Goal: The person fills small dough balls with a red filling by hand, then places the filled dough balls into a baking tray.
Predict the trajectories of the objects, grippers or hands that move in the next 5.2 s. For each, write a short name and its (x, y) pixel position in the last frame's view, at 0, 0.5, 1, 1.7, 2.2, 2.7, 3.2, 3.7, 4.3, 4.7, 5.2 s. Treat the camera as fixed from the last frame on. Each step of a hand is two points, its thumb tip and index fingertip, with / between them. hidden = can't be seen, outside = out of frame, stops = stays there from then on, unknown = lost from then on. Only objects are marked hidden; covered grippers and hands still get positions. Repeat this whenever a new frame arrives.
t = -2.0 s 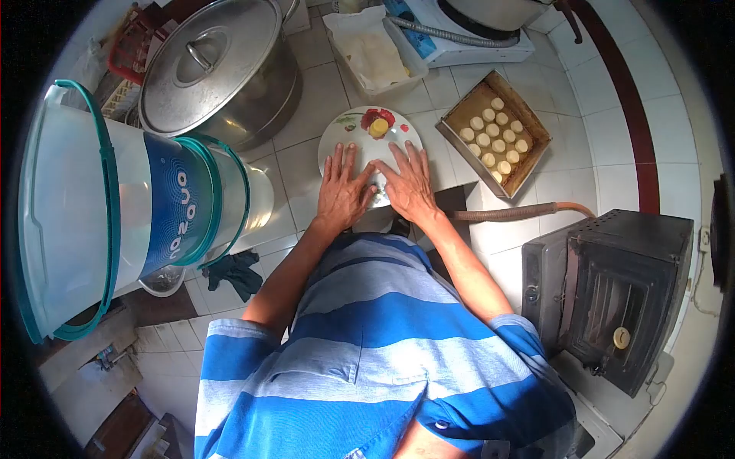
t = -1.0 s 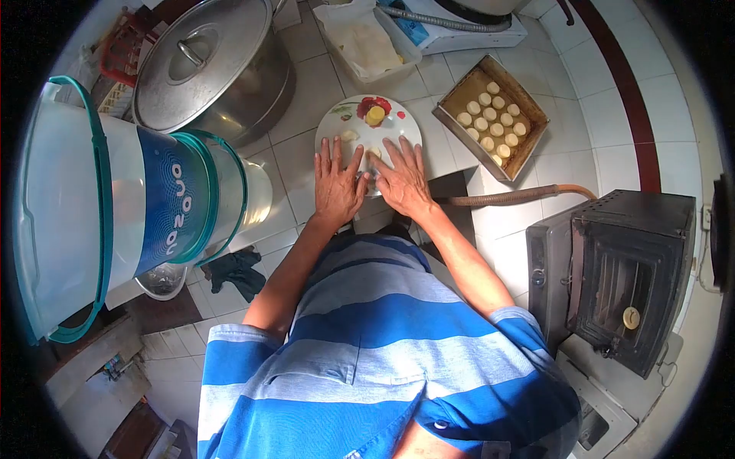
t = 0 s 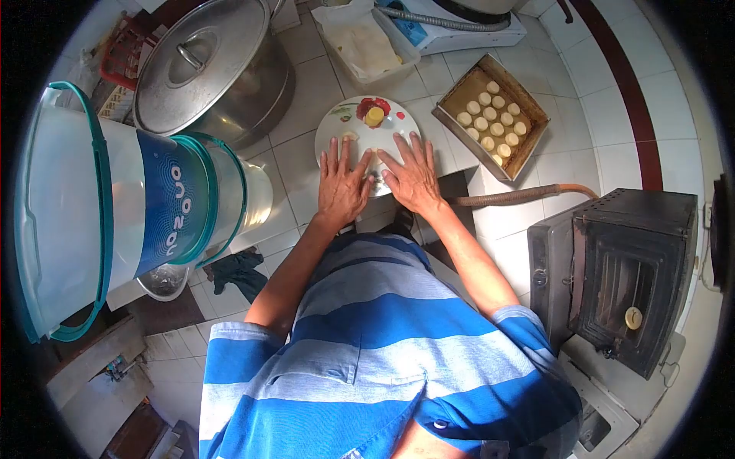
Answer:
yellow filling disc: (374, 115) (374, 115) (374, 115) (374, 115) (374, 115) (374, 115) (374, 115) (374, 115) (374, 114) (380, 115) (375, 155)
left hand: (371, 178)/(370, 153) (371, 170)/(373, 145) (368, 171)/(367, 142) (369, 178)/(364, 151) (372, 182)/(372, 157) (379, 182)/(376, 156) (384, 189)/(381, 163) (374, 183)/(367, 159) (365, 177)/(354, 149) (355, 174)/(342, 148) (357, 173)/(348, 146)
right hand: (386, 172)/(381, 150) (385, 168)/(378, 145) (382, 168)/(376, 146) (378, 178)/(374, 158) (384, 181)/(383, 160) (388, 167)/(383, 150) (390, 178)/(387, 161) (390, 178)/(389, 158) (376, 127)/(380, 101) (376, 120)/(376, 103) (375, 163)/(371, 147)

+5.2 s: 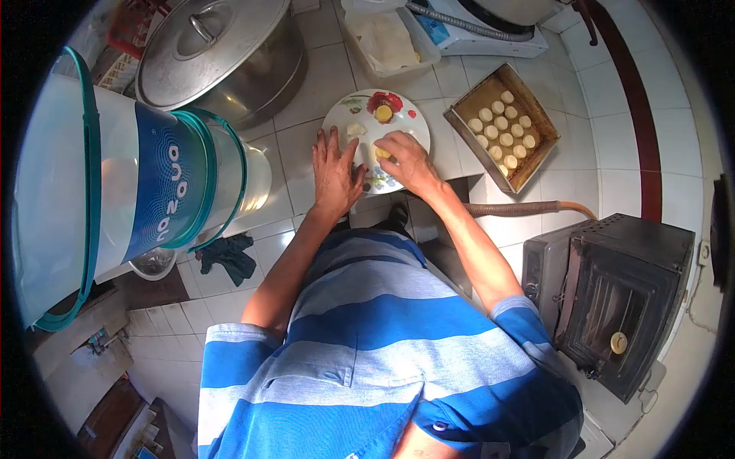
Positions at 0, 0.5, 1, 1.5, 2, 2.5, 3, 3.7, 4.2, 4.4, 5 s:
left hand: (361, 168)/(355, 139) (363, 159)/(359, 138) (370, 152)/(362, 141) (369, 151)/(364, 140) (369, 151)/(368, 144) (370, 159)/(374, 147) (368, 156)/(371, 146) (372, 162)/(369, 143) (386, 163)/(374, 137) (385, 162)/(374, 135) (369, 161)/(369, 150)
right hand: (381, 160)/(379, 143) (383, 161)/(377, 144) (381, 138)/(376, 132) (377, 141)/(381, 137) (378, 141)/(380, 136) (390, 160)/(382, 147) (390, 162)/(383, 140) (393, 162)/(382, 148) (396, 144)/(385, 138) (402, 152)/(385, 143) (389, 160)/(385, 134)

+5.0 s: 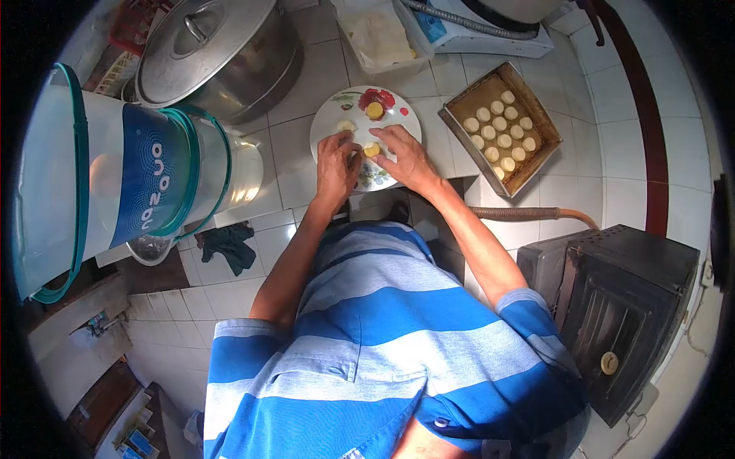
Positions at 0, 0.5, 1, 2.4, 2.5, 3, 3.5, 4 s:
yellow filling disc: (372, 149) (373, 150) (373, 152) (379, 152) (380, 154) (380, 149) (364, 154) (365, 164)
left hand: (357, 158)/(357, 147) (364, 170)/(365, 150) (365, 170)/(365, 144) (376, 155)/(370, 144) (379, 159)/(375, 145) (378, 146)/(380, 142) (357, 146)/(369, 147) (366, 162)/(372, 159)
right hand: (376, 158)/(373, 132) (376, 158)/(371, 135) (383, 156)/(375, 140) (407, 155)/(403, 140) (408, 157)/(404, 141) (409, 160)/(405, 142) (386, 176)/(374, 168) (374, 178)/(365, 160)

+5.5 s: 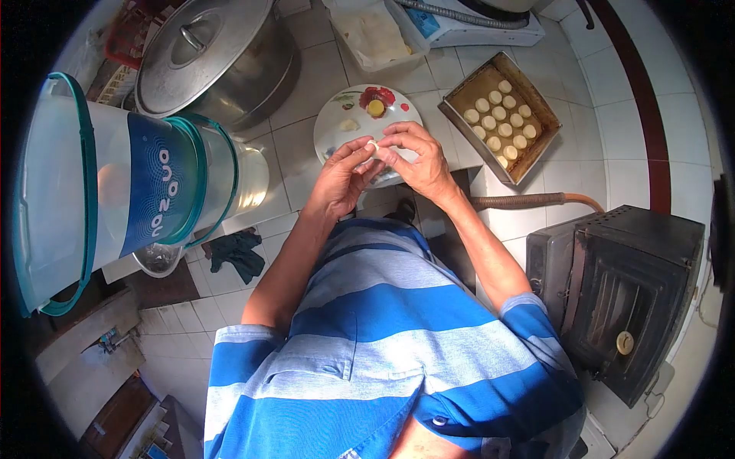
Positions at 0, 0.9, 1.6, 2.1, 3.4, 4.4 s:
left hand: (366, 145)/(371, 140) (370, 147)/(374, 143) (368, 150)/(377, 146) (376, 156)/(380, 151) (376, 159)/(376, 147) (355, 136)/(347, 113)
right hand: (380, 154)/(384, 146) (385, 157)/(386, 144) (394, 161)/(396, 149) (389, 165)/(393, 158) (385, 149)/(388, 123) (355, 122)/(355, 116)

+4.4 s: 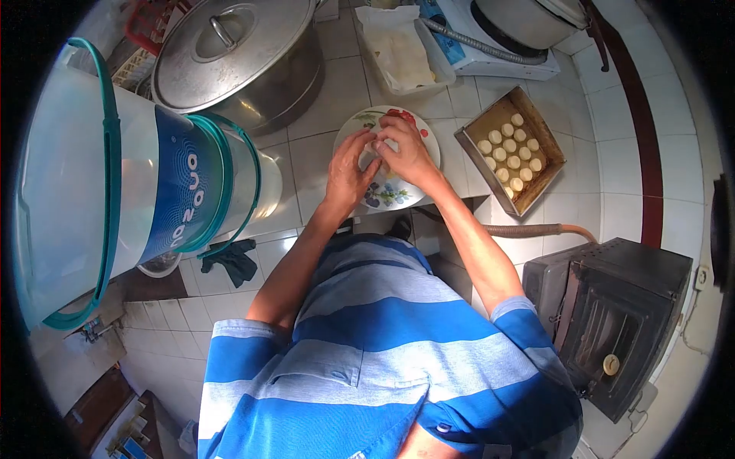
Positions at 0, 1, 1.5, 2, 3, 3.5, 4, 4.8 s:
left hand: (378, 158)/(374, 135) (368, 157)/(373, 146) (369, 164)/(367, 152) (377, 156)/(387, 146) (379, 157)/(388, 152) (382, 157)/(387, 151) (383, 160)/(384, 155) (396, 178)/(390, 157)
right hand: (378, 144)/(378, 138) (407, 159)/(406, 153) (383, 176)/(389, 149) (396, 174)/(405, 136) (397, 167)/(403, 141) (412, 181)/(401, 156) (407, 185)/(397, 158) (412, 180)/(419, 146)

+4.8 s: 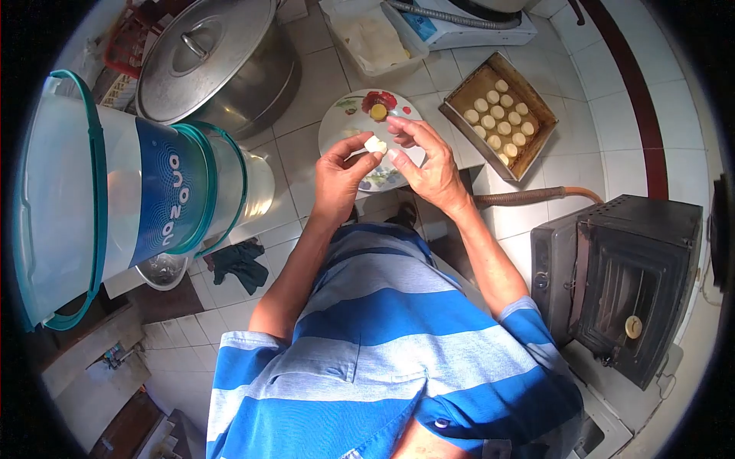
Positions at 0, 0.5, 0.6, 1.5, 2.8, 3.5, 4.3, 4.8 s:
yellow filling disc: (377, 146) (382, 154) (383, 155) (382, 150) (385, 145) (382, 151) (388, 152) (390, 157)
pale dough wrapper: (376, 146) (382, 154) (383, 155) (382, 150) (385, 143) (382, 151) (386, 155) (389, 159)
left hand: (377, 154)/(370, 134) (387, 167)/(381, 143) (387, 168)/(381, 144) (370, 148)/(376, 139) (372, 146)/(379, 136) (367, 152)/(376, 141) (373, 151)/(378, 140) (374, 151)/(374, 133)
right hand: (392, 152)/(394, 117) (388, 157)/(380, 135) (388, 156)/(383, 135) (394, 168)/(390, 149) (390, 154)/(392, 136) (396, 172)/(396, 152) (394, 151)/(388, 130) (387, 173)/(390, 138)

